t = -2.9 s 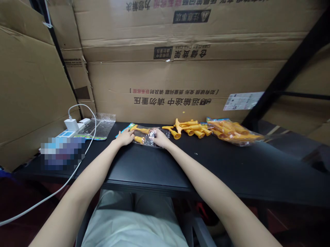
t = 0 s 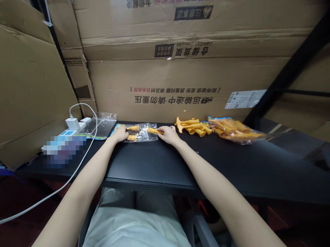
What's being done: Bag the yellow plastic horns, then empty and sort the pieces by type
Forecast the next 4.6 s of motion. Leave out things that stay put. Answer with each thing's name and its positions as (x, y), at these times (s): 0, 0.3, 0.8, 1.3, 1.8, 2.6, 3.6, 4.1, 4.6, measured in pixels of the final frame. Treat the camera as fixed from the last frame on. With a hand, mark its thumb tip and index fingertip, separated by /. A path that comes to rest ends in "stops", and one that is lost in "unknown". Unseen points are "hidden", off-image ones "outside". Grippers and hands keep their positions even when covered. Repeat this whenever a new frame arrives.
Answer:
yellow plastic horn: (155, 131) (154, 131) (153, 130) (151, 131) (152, 132) (146, 131) (144, 132) hidden hidden
yellow plastic horn: (180, 126) (180, 126) (180, 126) (180, 126) (180, 126) (180, 126) (180, 126) (180, 126) (161, 124)
left hand: (126, 133)/(129, 130) (129, 134)/(134, 128) (131, 134)/(137, 130) (132, 134)/(134, 127) (132, 134)/(136, 131) (132, 133)/(132, 127) (135, 134)/(138, 133) (129, 132)/(132, 130) (128, 132)/(129, 130)
right hand: (158, 133)/(156, 132) (158, 133)/(156, 133) (157, 133)/(156, 133) (156, 133)/(154, 134) (158, 136)/(158, 137) (155, 134)/(152, 134) (157, 133)/(154, 131) (177, 127)/(177, 126) (165, 126)/(165, 129)

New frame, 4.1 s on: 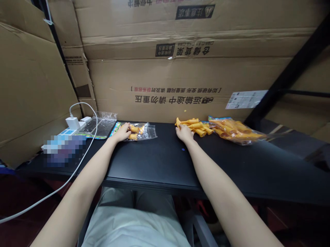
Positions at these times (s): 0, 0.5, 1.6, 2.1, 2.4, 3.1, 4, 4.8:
yellow plastic horn: (180, 126) (161, 124) (148, 133) (148, 132) (147, 132) (145, 135) (142, 137) hidden
left hand: (129, 132)/(132, 130) (128, 131)/(129, 129) (132, 128)/(132, 124) (133, 127)/(134, 125) (134, 126)/(135, 125) (137, 131)/(134, 125) stops
right hand: (177, 127)/(178, 126) (166, 126)/(165, 129) (150, 135)/(152, 131) (154, 133)/(155, 130) (154, 133)/(154, 130) (149, 136)/(151, 134) (148, 129)/(150, 132) (146, 133)/(152, 135)

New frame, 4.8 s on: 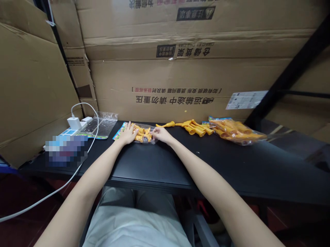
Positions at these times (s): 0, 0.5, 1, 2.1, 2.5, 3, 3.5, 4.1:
yellow plastic horn: (167, 125) (167, 125) (167, 125) (167, 125) (168, 125) (170, 130) (161, 129) (153, 134)
left hand: (138, 129)/(135, 124) (137, 128)/(133, 122) (136, 129)/(136, 125) (132, 127)/(132, 125) stops
right hand: (147, 133)/(153, 135) (148, 136)/(152, 138) (147, 136)/(145, 136) (164, 131)/(159, 127) (160, 128)/(158, 128) (171, 130)/(172, 132) (166, 132)/(164, 132) (155, 136)/(154, 134)

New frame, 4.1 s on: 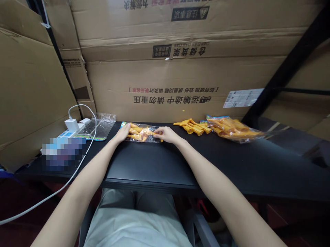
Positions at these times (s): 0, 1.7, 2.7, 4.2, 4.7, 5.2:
clear plastic bag with colorful header: (140, 133) (142, 135) (137, 134) (144, 145) (143, 146) (142, 147)
yellow plastic horn: (152, 134) (145, 135) hidden hidden hidden hidden
left hand: (130, 123)/(133, 124) (132, 122)/(135, 124) (129, 130)/(133, 127) (129, 130)/(129, 133) (132, 128)/(129, 130) (133, 131)/(131, 129)
right hand: (154, 136)/(152, 134) (151, 134)/(152, 133) (151, 133)/(153, 135) (155, 131)/(155, 132) (157, 132)/(159, 130) (154, 133)/(154, 131)

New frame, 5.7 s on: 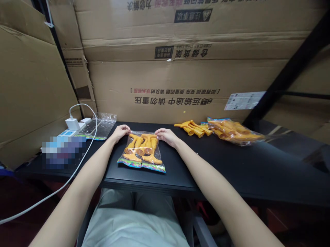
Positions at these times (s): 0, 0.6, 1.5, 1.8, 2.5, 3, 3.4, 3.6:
clear plastic bag with colorful header: (142, 150) (142, 147) (142, 149) (143, 150) (143, 153) (145, 148) (155, 132) (157, 131)
left hand: (131, 131)/(129, 130) (126, 132)/(130, 133) (130, 132)/(134, 134) (132, 132)/(136, 134) (133, 130)/(138, 132) (131, 129)/(136, 131) (132, 134)/(132, 128) (141, 138)/(142, 131)
right hand: (156, 135)/(156, 133) (158, 136)/(156, 136) (150, 135)/(153, 134) (154, 134)/(156, 136) (148, 139)/(146, 140) (150, 134)/(150, 131) (162, 129)/(165, 127) (164, 128)/(164, 127)

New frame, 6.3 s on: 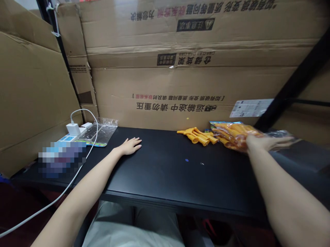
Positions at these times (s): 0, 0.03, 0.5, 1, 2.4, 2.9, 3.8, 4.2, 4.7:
clear plastic bag with colorful header: (102, 132) (102, 132) (102, 132) (102, 132) (136, 131) (136, 136) (131, 135) stops
yellow plastic horn: (186, 132) (186, 132) (186, 132) (186, 132) (186, 133) (180, 134) (160, 141) (157, 139) (155, 141)

